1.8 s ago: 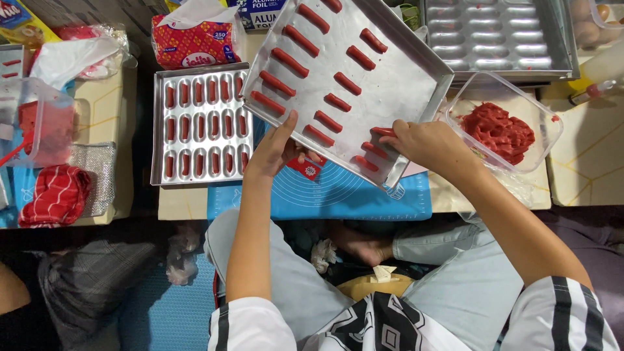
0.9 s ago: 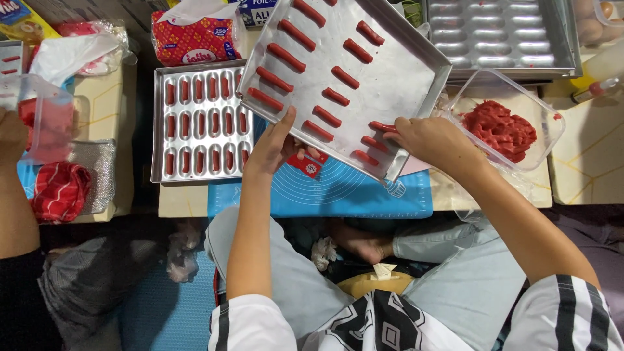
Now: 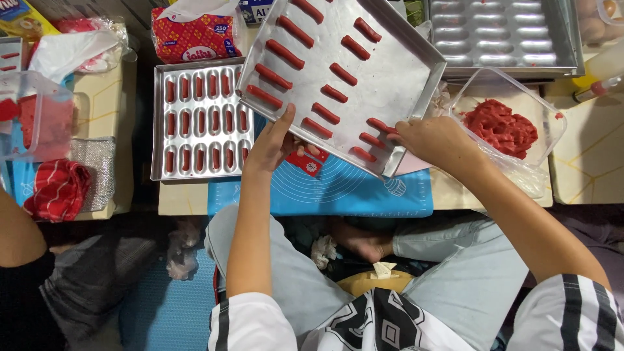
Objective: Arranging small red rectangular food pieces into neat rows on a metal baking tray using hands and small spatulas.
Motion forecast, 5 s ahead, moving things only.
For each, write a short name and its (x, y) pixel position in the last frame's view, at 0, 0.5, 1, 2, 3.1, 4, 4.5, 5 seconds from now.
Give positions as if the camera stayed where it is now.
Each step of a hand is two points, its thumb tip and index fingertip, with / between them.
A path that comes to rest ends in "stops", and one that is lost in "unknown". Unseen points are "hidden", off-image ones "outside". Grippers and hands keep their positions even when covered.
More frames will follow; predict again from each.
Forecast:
flat metal baking tray: (339, 74) (338, 74) (337, 74) (334, 73) (345, 96) (345, 101) stops
clear piping bag with red dough: (461, 146) (466, 145) (473, 148) (452, 173) (385, 213) (364, 202) (367, 199) (370, 203)
pink plastic dough scraper: (410, 164) (410, 164) (410, 164) (410, 164) (410, 164) (403, 166) (419, 150) (412, 173)
left hand: (288, 108)/(308, 114) (288, 108)/(306, 113) (290, 105)/(305, 116) (292, 99)/(305, 111) (292, 113)/(267, 111) (373, 200)/(372, 198) (375, 195)/(384, 181) (375, 198)/(381, 188)
right hand: (395, 136)/(406, 135) (398, 136)/(405, 137) (400, 133)/(415, 142) (423, 142)/(427, 141) (469, 209)/(458, 207) (402, 178)/(400, 145) (429, 150)/(427, 145) (437, 166)/(438, 172)

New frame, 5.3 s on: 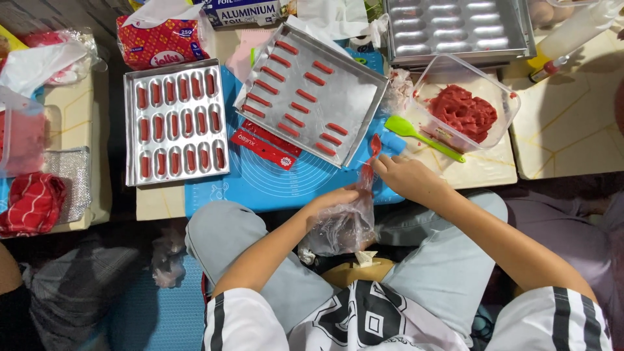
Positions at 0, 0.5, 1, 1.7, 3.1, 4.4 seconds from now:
clear piping bag with red dough: (357, 197) (370, 200) (373, 198) (370, 198) (374, 196) (364, 190)
pink plastic dough scraper: (382, 164) (370, 172) (369, 171) (402, 142) (368, 165) (417, 159)
left hand: (371, 198)/(371, 202) (387, 207)/(387, 216) (380, 214)/(384, 217) (375, 208)/(390, 199) (386, 205)/(386, 213) (370, 187)/(375, 185)
right hand: (385, 163)/(379, 160) (380, 169)/(379, 172) (377, 169)/(377, 175) (413, 143)/(418, 147) (380, 168)/(374, 168) (415, 176)/(414, 148)

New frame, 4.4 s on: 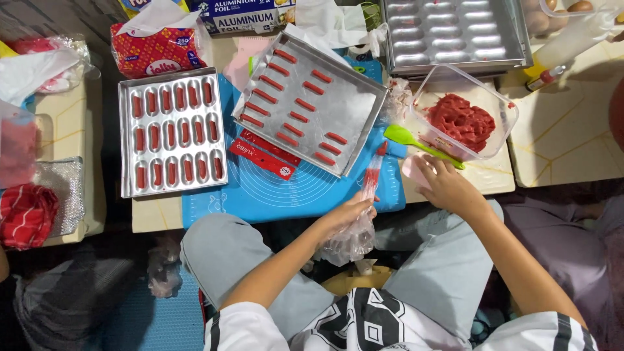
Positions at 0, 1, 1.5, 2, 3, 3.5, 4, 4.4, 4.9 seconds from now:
clear piping bag with red dough: (365, 202) (385, 175) (378, 166) (375, 167) (378, 165) stops
pink plastic dough scraper: (417, 171) (416, 184) stops
left hand: (371, 199)/(376, 196) (378, 195)/(372, 187) (369, 184)/(367, 182) (368, 185)/(367, 182) stops
right hand: (415, 187)/(414, 160) (358, 129)/(374, 132) (348, 134)/(363, 128) (342, 133)/(358, 128) (349, 131)/(362, 129) (354, 130)/(364, 132) (360, 130)/(368, 134) stops

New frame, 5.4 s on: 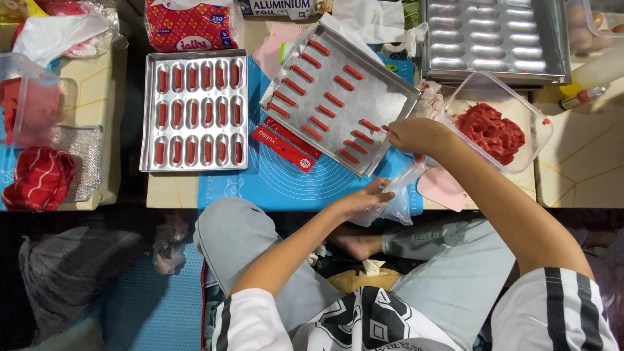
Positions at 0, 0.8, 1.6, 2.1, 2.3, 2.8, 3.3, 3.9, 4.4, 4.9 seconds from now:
clear piping bag with red dough: (406, 174) (397, 171) (396, 182) (401, 187) (402, 190) (396, 202) (395, 199) (398, 192) (401, 195) (400, 198)
pink plastic dough scraper: (443, 189) (443, 189) (458, 179) (482, 158) (455, 168) (398, 191) (395, 179) (411, 156) (405, 181) (402, 174)
left hand: (393, 192)/(390, 185) (383, 189)/(385, 179) (380, 201)/(386, 188) (399, 206)/(390, 188) (411, 210)/(393, 192) (397, 218)/(388, 227) (395, 214)/(383, 220) (394, 211)/(382, 217) (395, 214)/(387, 221) (398, 221)/(393, 233)
right hand: (390, 130)/(400, 137) (397, 135)/(396, 118) (446, 197)/(466, 157) (484, 168)/(487, 167) (454, 177)/(466, 167) (405, 194)/(398, 188) (403, 182)/(395, 175) (415, 162)/(408, 156) (419, 188)/(410, 184) (408, 182)/(401, 175)

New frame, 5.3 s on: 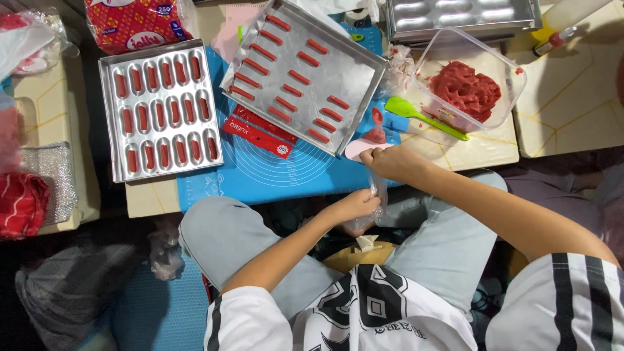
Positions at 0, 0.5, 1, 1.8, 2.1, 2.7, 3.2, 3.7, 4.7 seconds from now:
clear piping bag with red dough: (377, 179) (376, 179) (378, 179) (381, 173) (378, 160) (394, 167) (407, 136) (409, 135) (414, 139)
pink plastic dough scraper: (366, 150) (361, 149) (361, 149) (370, 145) (422, 130) (410, 153) stops
left hand: (379, 198)/(367, 212) (382, 203)/(370, 215) (385, 212)/(373, 223) (383, 212)/(374, 224) (373, 206)/(383, 207) (388, 223)/(382, 228) (391, 197)/(384, 183) (388, 229)/(387, 224) (389, 227)/(387, 225)
right hand: (379, 156)/(371, 150) (383, 156)/(371, 148) (384, 159)/(371, 150) (390, 148)/(384, 143) (431, 141)/(419, 123) (397, 126)/(394, 125) (357, 103)/(375, 95) (353, 102)/(372, 95) (359, 103)/(370, 94)

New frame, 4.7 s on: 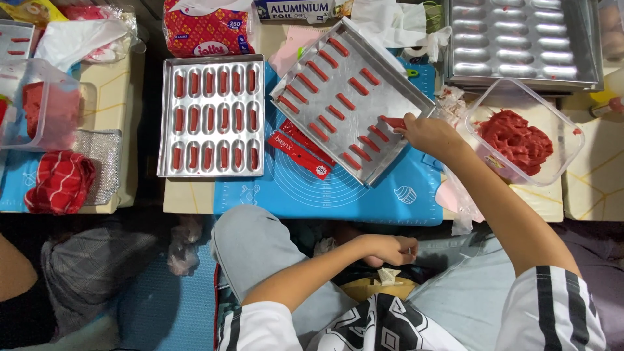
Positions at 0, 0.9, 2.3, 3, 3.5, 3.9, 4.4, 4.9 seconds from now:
clear piping bag with red dough: (451, 175) (457, 176) (465, 177) (439, 158) (437, 150) (441, 160) stops
right hand: (401, 131)/(413, 125) (407, 129)/(414, 125) (408, 131)/(417, 135) (426, 118)/(426, 101) (425, 85)/(427, 80) (408, 113)/(419, 108) (412, 122)/(419, 110) (401, 118)/(417, 110)

